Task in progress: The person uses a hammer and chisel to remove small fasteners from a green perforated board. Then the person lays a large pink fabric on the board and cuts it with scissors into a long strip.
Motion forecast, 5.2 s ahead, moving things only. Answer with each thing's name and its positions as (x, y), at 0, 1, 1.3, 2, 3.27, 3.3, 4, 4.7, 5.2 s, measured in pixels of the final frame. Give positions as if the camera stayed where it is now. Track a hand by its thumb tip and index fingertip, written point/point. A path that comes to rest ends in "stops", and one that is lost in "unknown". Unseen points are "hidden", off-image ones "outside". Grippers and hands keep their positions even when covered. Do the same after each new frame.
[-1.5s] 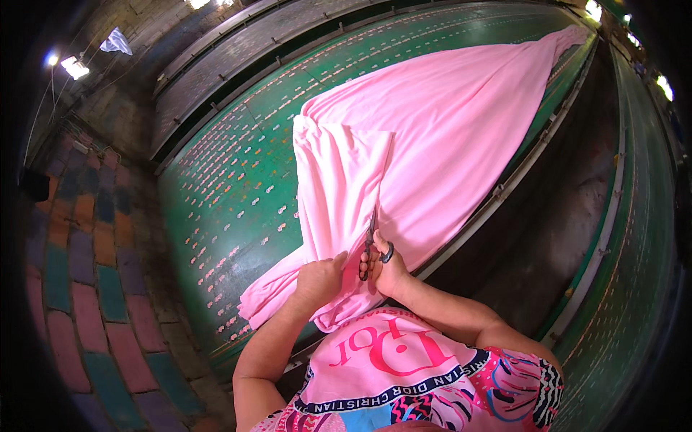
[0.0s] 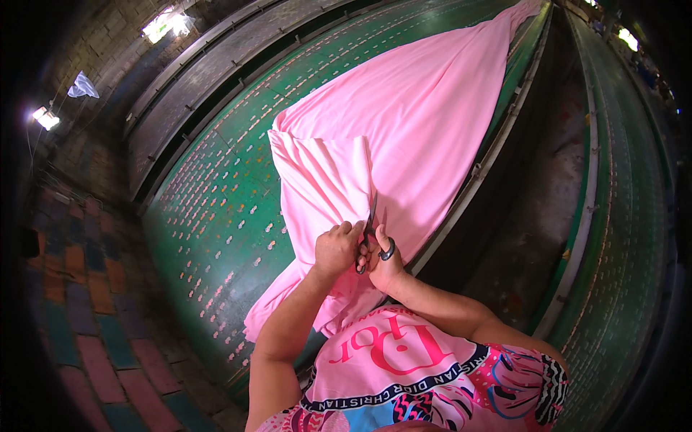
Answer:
black-handled scissors: (371, 231) (369, 212) (367, 195) (346, 215) (358, 234) (358, 234) (357, 220) (327, 172) (362, 218)
large pink fabric: (395, 146) (378, 135) (377, 130) (379, 139) (384, 150) (384, 150) (387, 137) (387, 128) (384, 140)
left hand: (357, 239)/(361, 221) (350, 237)/(355, 223) (341, 229)/(346, 215) (320, 257)/(322, 248) (345, 236)/(346, 225) (345, 235)/(346, 224) (349, 236)/(347, 223) (318, 197)/(314, 182) (341, 217)/(343, 215)
right hand: (384, 223)/(364, 234) (382, 200)/(364, 215) (383, 184)/(361, 200) (353, 203)/(340, 223) (372, 222)/(355, 239) (371, 223)/(356, 239) (372, 209)/(355, 226) (326, 179)/(325, 178) (368, 212)/(360, 230)

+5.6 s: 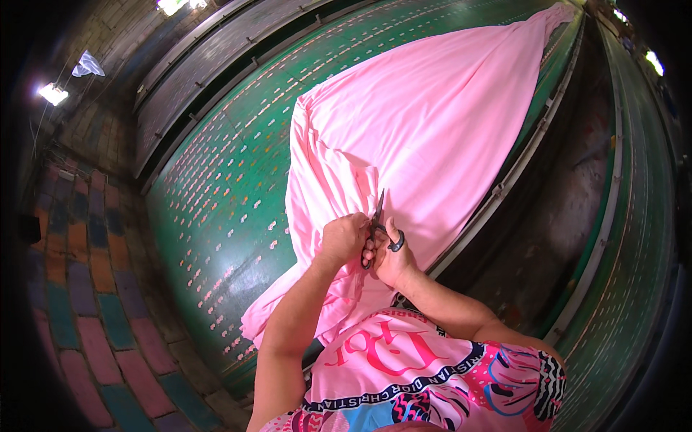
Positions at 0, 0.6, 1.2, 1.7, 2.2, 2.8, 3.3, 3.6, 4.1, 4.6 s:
black-handled scissors: (376, 225) (377, 216) (373, 237) (378, 212) (375, 217) (369, 242) (371, 249) (375, 249) (374, 253) (373, 260)
left hand: (365, 227)/(365, 222) (360, 233)/(362, 225) (352, 237)/(354, 230) (366, 238)/(372, 230) (361, 248)/(360, 236) (317, 210)/(317, 198) (325, 227)/(316, 219) (309, 213)/(301, 211) (310, 242)/(307, 233) (317, 247)/(316, 233)
right hand: (394, 216)/(370, 230) (393, 212)/(371, 227) (394, 222)/(367, 242) (391, 205)/(370, 217) (372, 232)/(366, 218) (368, 279)/(364, 228) (373, 284)/(369, 237) (376, 284)/(372, 237) (376, 289)/(372, 242) (377, 294)/(371, 249)

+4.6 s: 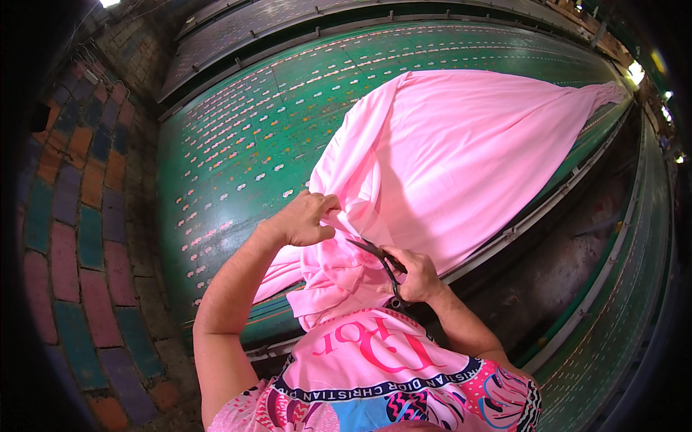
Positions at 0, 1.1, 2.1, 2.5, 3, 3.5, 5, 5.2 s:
black-handled scissors: (382, 258) (383, 255) (364, 257) (359, 256) (372, 268) (402, 247) (568, 329) (577, 322)
large pink fabric: (446, 160) (448, 162) (443, 168) (438, 168) (445, 172) (433, 176) (566, 87) (566, 87)
left hand: (332, 229)/(333, 215) (367, 244)/(380, 206) (352, 251)/(342, 252) (346, 253)/(339, 251) (349, 259)/(355, 248) (363, 282)/(362, 266) (333, 171)/(324, 154) (441, 159)/(437, 142)
right hand: (375, 292)/(383, 247) (383, 291)/(376, 246) (366, 286)/(358, 256) (359, 287)/(352, 256) (375, 300)/(364, 261) (392, 282)/(394, 248) (556, 324)/(570, 324) (569, 317)/(578, 320)

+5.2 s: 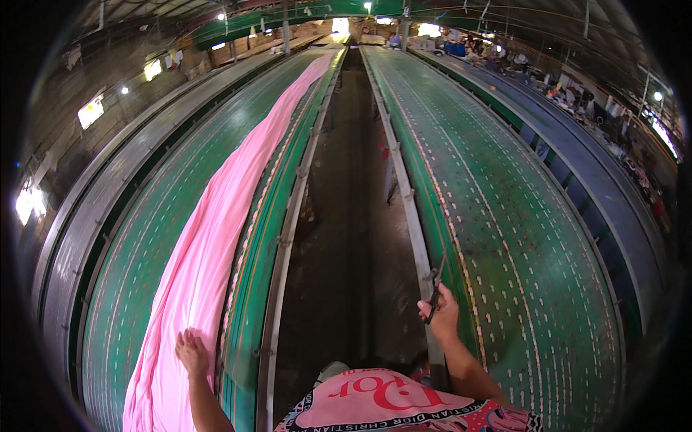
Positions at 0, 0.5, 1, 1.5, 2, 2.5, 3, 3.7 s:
black-handled scissors: (436, 288) (416, 205) (438, 163) (397, 114) (388, 93) (401, 90) (372, 73) (342, 65)
left hand: (196, 340)/(185, 331) (240, 242)/(222, 231) (283, 174)/(276, 166) (284, 148)/(282, 145) (312, 115)/(312, 112) (314, 101)/(312, 99) (323, 88)/(319, 85) (321, 85)/(315, 85)
right hand: (418, 303)/(436, 284) (403, 213)/(416, 200) (428, 168)/(441, 161) (391, 117)/(399, 114) (383, 97)/(389, 95) (395, 91)/(403, 90) (369, 73)/(373, 72) (342, 66)/(342, 65)

